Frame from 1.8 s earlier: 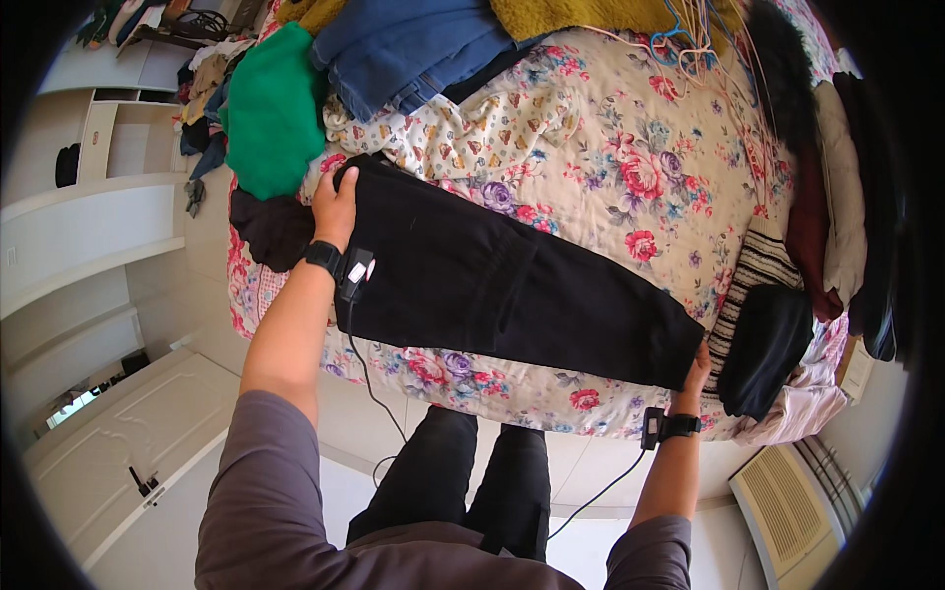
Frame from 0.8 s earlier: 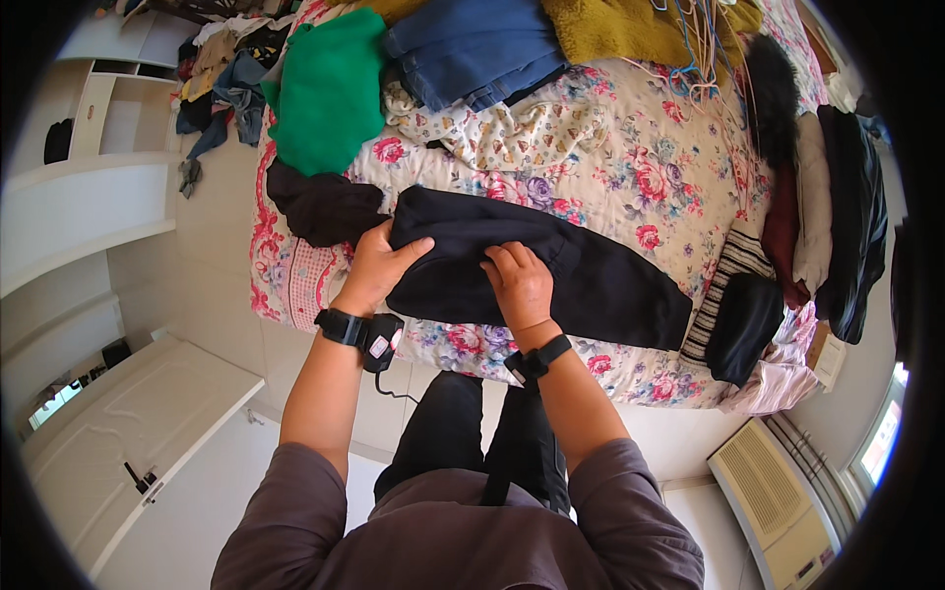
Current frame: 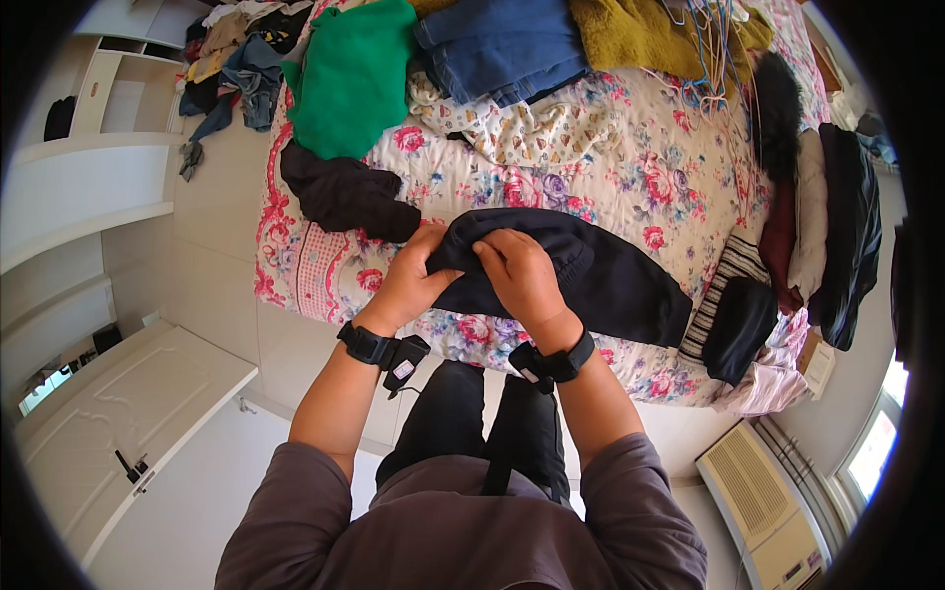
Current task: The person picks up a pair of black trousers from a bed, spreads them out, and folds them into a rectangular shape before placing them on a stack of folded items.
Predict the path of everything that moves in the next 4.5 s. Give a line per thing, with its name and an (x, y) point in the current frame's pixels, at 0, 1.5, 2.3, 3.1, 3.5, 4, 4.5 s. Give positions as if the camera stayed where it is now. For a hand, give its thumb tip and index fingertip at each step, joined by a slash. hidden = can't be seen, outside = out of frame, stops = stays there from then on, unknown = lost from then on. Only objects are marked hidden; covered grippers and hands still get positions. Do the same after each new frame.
black trousers: (561, 271) (567, 271) (563, 265) (553, 272) (539, 267) (536, 263) (536, 258)
left hand: (459, 273)/(457, 237) (458, 266)/(462, 239) (462, 255)/(461, 231) (452, 234)/(449, 219) (438, 209)/(437, 204) (437, 187)/(434, 193) (421, 162)/(423, 158)
right hand: (479, 250)/(485, 246) (475, 267)/(485, 256) (482, 244)/(493, 237) (500, 240)/(514, 220) (530, 233)/(540, 224) (551, 227)/(557, 224) (544, 240)/(550, 222)

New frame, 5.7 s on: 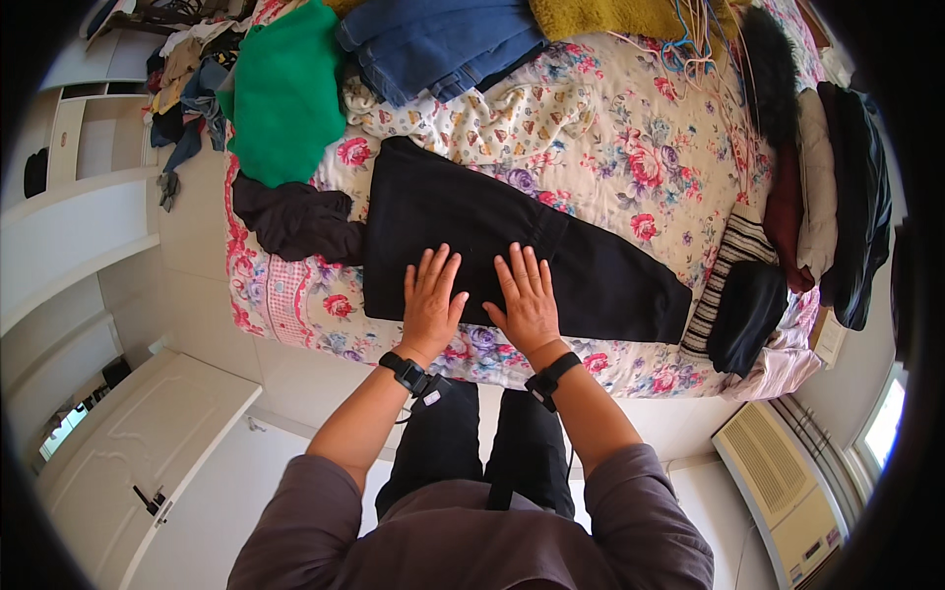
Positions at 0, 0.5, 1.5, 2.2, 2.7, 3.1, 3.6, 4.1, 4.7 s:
left hand: (458, 290)/(451, 252) (430, 275)/(424, 246) (423, 380)/(415, 373) (509, 309)/(512, 270) (479, 287)/(479, 273) (465, 293)/(467, 273) (467, 288)/(473, 268) (475, 290)/(479, 271) (351, 225)/(343, 227)
right hand: (488, 304)/(497, 257) (486, 306)/(500, 253) (587, 354)/(603, 326) (588, 327)/(607, 294) (508, 288)/(525, 275) (517, 284)/(540, 262) (500, 283)/(509, 279) (504, 236)/(523, 220) (515, 247)/(521, 224)

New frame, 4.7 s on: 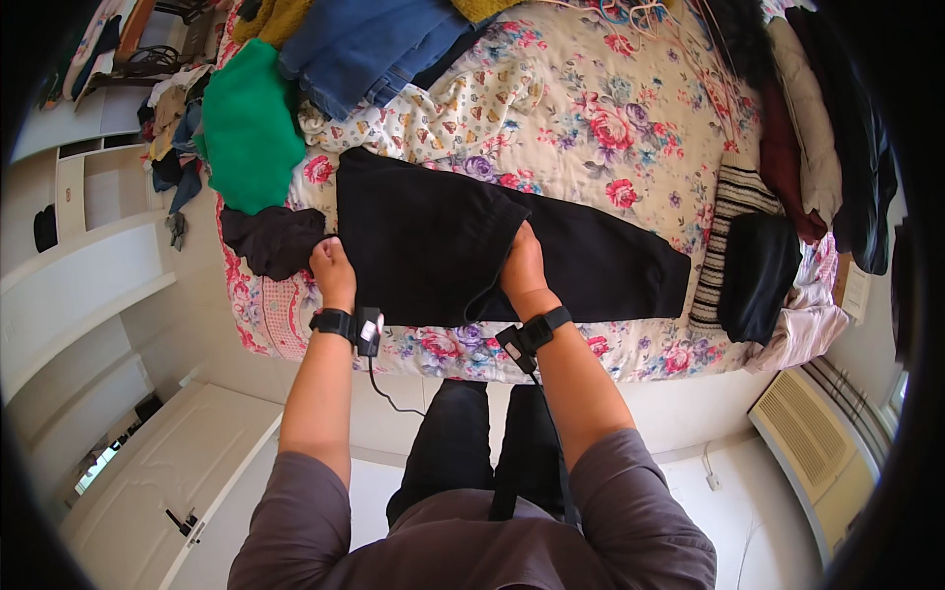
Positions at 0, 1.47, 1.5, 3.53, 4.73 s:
left hand: (335, 238)/(329, 241) (401, 269)/(374, 239) (423, 283)/(395, 244) (477, 288)/(478, 255) (493, 280)/(491, 249)
right hand: (491, 237)/(493, 213) (518, 244)/(532, 233) (515, 251)/(529, 240) (502, 285)/(516, 274) (573, 268)/(575, 244)

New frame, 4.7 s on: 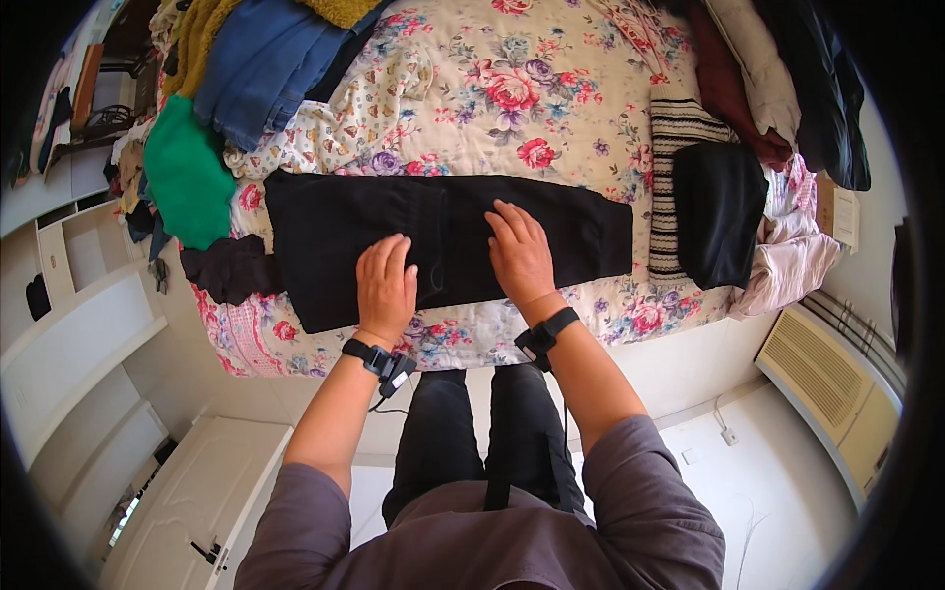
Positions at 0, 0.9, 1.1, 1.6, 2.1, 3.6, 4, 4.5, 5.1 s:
black trousers: (437, 242) (437, 242) (437, 242) (439, 242) (439, 243) (382, 243) (404, 237) (409, 228) (410, 230)
left hand: (416, 270)/(407, 239) (423, 262)/(409, 221) (421, 259)/(410, 219) (557, 285)/(574, 255) (582, 278)/(588, 268) (453, 298)/(448, 266) (472, 267)/(471, 240) (465, 269)/(453, 244) (394, 294)/(410, 298)
right hand: (497, 241)/(492, 217) (560, 229)/(574, 191) (568, 255)/(586, 216) (606, 246)/(618, 238) (592, 220)/(597, 217) (492, 275)/(491, 261) (533, 257)/(536, 242) (481, 255)/(480, 217) (431, 215)/(457, 172)

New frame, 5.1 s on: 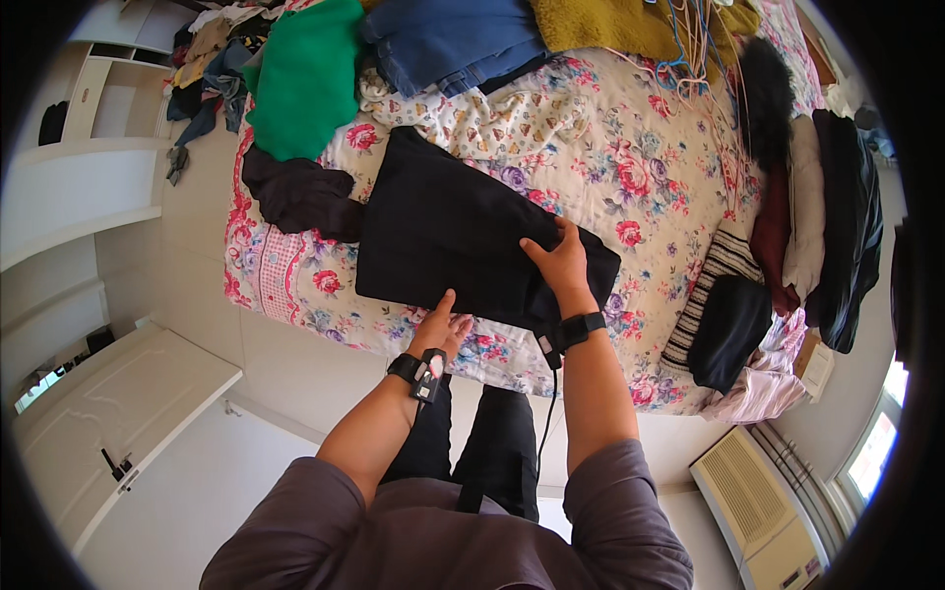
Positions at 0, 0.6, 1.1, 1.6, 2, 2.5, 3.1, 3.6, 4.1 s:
black trousers: (483, 240) (466, 247) (468, 250) (509, 265) (487, 259) (490, 255) (488, 246) (488, 248) (481, 243)
left hand: (450, 291)/(455, 301) (371, 275)/(390, 275) (386, 279)/(408, 285) (523, 332)/(522, 329) (531, 327)/(525, 315) (510, 304)/(506, 304) (459, 282)/(469, 290) (441, 306)/(428, 274) (397, 303)/(389, 279)
right hand: (525, 239)/(559, 214) (464, 229)/(477, 218) (534, 295)/(547, 256) (666, 310)/(669, 302) (628, 313)/(641, 313) (646, 319)/(661, 316) (539, 267)/(552, 250) (449, 293)/(458, 258) (450, 285)/(468, 262)

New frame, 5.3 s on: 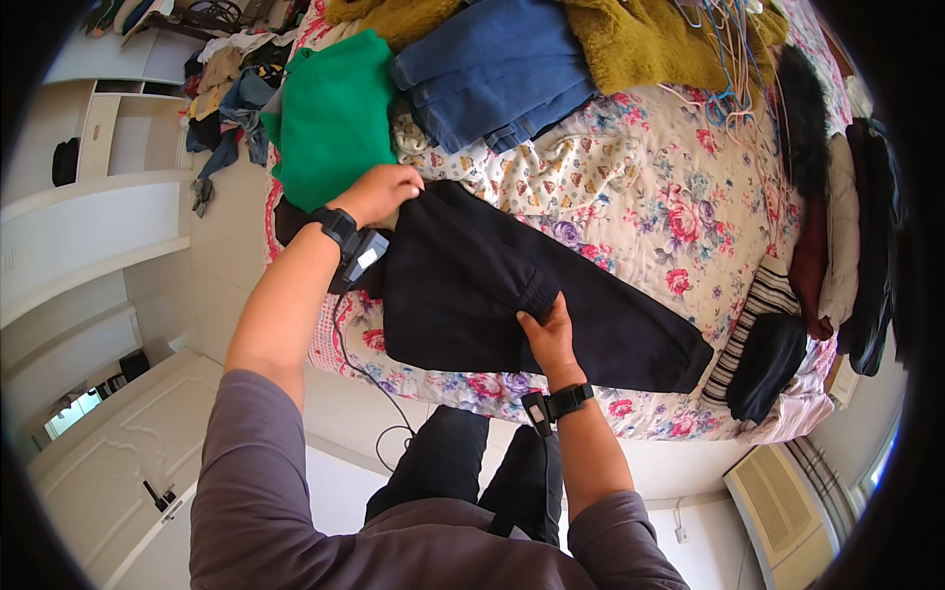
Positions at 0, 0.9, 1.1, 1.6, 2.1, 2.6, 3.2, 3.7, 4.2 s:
black trousers: (524, 295) (520, 300) (531, 298) (531, 298) (531, 298) (531, 298) (535, 295) (496, 281) (488, 279)
left hand: (415, 189)/(417, 190) (426, 235)/(421, 215) (459, 324)/(456, 278) (459, 326)/(463, 281) (471, 250)/(473, 206) (523, 345)/(527, 299) (530, 345)/(529, 317) (563, 327)/(558, 312) (535, 319)/(525, 297)
right hand: (519, 311)/(534, 285) (529, 303)/(555, 287) (466, 328)/(477, 281) (470, 322)/(491, 262) (486, 310)/(513, 260) (642, 383)/(650, 389) (675, 372)/(676, 373) (557, 371)/(569, 358) (555, 333)/(574, 299)

